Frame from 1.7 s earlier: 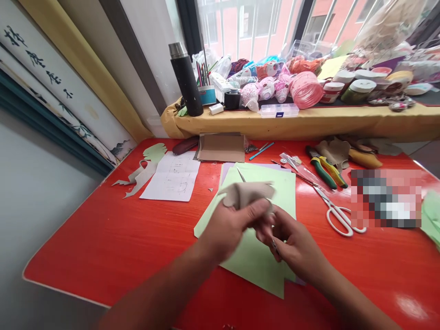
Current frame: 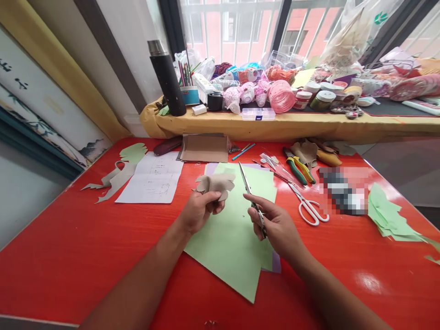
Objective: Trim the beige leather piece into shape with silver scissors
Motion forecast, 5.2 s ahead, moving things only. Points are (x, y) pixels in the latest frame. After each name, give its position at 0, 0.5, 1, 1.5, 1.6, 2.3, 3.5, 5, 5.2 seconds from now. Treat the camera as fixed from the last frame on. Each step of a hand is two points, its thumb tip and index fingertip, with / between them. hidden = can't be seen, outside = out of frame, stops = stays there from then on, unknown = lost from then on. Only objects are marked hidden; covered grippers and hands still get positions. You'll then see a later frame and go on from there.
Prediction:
beige leather piece: (216, 185) (235, 208) (242, 198) (231, 199) (226, 193) (204, 182) (207, 181) (190, 174) (189, 174)
silver scissors: (252, 202) (254, 203) (263, 193) (256, 197) (252, 197) (242, 203) (241, 208) (225, 229) (225, 229)
left hand: (223, 192)/(227, 188) (232, 222)/(234, 220) (241, 207)/(238, 205) (232, 191)/(229, 193) (224, 185)/(221, 184) (200, 171)/(200, 172) (204, 174)/(203, 172) (187, 162)/(186, 164) (185, 162)/(182, 165)
right hand: (247, 207)/(241, 197) (250, 204)/(246, 205) (255, 201)/(257, 201) (250, 206)/(248, 198) (249, 211)/(247, 192) (246, 220)/(242, 195) (245, 220)/(237, 197) (229, 251)/(218, 219) (230, 252)/(219, 219)

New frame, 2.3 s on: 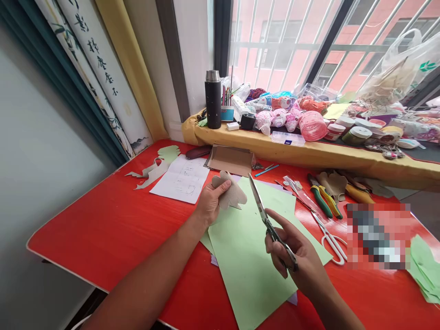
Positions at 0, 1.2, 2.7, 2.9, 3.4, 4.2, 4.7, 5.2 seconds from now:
beige leather piece: (230, 191) (232, 191) (218, 181) (217, 181) (219, 182) (225, 185) stops
silver scissors: (265, 218) (263, 223) (246, 239) stops
left hand: (230, 180)/(227, 181) (232, 183)/(228, 182) (218, 170)/(216, 172) (216, 170)/(212, 172) (219, 170)/(217, 172) (225, 174)/(224, 174) stops
right hand: (269, 235)/(264, 211) (268, 234)/(259, 212) (251, 260)/(238, 229) (251, 262)/(238, 230) (250, 260)/(239, 229) stops

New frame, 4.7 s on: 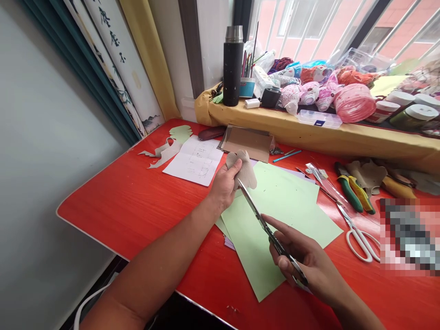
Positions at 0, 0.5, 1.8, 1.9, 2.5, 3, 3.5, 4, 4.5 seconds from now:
silver scissors: (265, 225) (266, 226) (267, 230) (266, 230) (266, 230) (270, 227) (277, 223) (280, 224) (282, 222)
left hand: (244, 156)/(243, 156) (244, 158)/(242, 157) (242, 154)/(244, 157) (242, 155)/(245, 158) (244, 156)/(247, 159) (242, 156)/(247, 167) (248, 178)/(249, 172) (246, 179)/(248, 174) (248, 174)/(250, 175)
right hand: (274, 251)/(258, 216) (274, 249)/(259, 216) (271, 252)/(258, 220) (271, 250)/(258, 220) (279, 253)/(258, 219) (283, 249)/(261, 217) (295, 245)/(268, 212) (301, 246)/(271, 214) (309, 248)/(273, 213)

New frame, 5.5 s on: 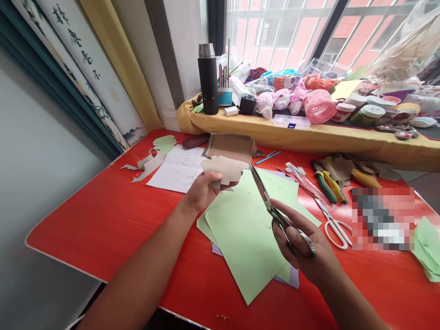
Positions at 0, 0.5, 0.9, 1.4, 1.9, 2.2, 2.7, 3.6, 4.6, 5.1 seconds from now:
beige leather piece: (224, 170) (264, 209) (273, 204) (247, 178) (230, 174) (236, 167) (245, 160) (245, 162) (248, 165) (252, 168)
silver scissors: (272, 209) (283, 212) (293, 206) (285, 206) (281, 204) (280, 208) (272, 205) (274, 215) stops
left hand: (225, 174)/(230, 169) (256, 228)/(259, 225) (266, 209)/(265, 209) (247, 183)/(246, 186) (238, 171)/(238, 175) (244, 167)/(241, 170) (254, 159)/(249, 161) (251, 159)/(248, 159) (255, 163)/(254, 162) (259, 168)/(256, 168)
right hand: (285, 223)/(268, 201) (292, 212)/(284, 226) (288, 206)/(287, 213) (286, 209)/(277, 197) (281, 220)/(275, 193) (293, 227)/(274, 195) (288, 223)/(266, 196) (291, 239)/(270, 210) (292, 232)/(270, 208) (291, 232)/(268, 210)

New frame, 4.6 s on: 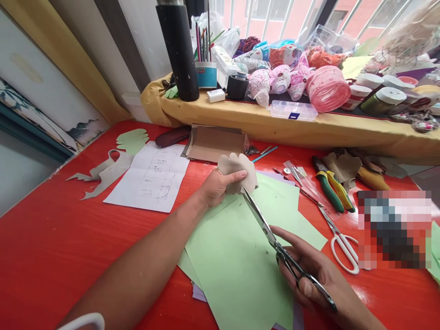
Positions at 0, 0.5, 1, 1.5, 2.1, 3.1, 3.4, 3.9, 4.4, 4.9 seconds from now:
beige leather piece: (239, 172) (244, 176) stops
left hand: (248, 172)/(246, 167) (253, 179)/(249, 176) (251, 178)/(248, 177) (251, 178)/(249, 177) (251, 180)/(250, 178) (251, 180)/(250, 178) (251, 180)/(250, 178) (251, 180)/(251, 177) (250, 177)/(249, 175) (251, 176)/(248, 175)
right hand: (300, 281)/(267, 229) (300, 283)/(265, 230) (298, 286)/(264, 231) (297, 288)/(262, 233) (290, 287)/(262, 235) (286, 285)/(263, 235) (282, 277)/(264, 234) (279, 275)/(262, 236) (277, 271)/(264, 234) (283, 277)/(265, 233)

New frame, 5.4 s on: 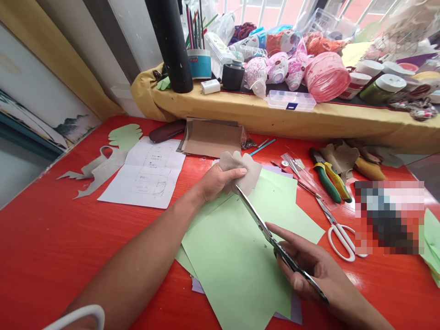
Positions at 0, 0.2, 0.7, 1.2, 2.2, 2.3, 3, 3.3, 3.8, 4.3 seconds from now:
silver scissors: (272, 240) (272, 239) (272, 238) (273, 237) (275, 236) (276, 236) stops
right hand: (290, 273)/(263, 226) (287, 271)/(262, 226) (283, 263)/(262, 225) (285, 263)/(263, 224) (297, 266)/(268, 223) (297, 264)/(268, 223) (304, 262)/(268, 222) (303, 262)/(267, 221) (314, 260)/(270, 221) (306, 261)/(268, 222)

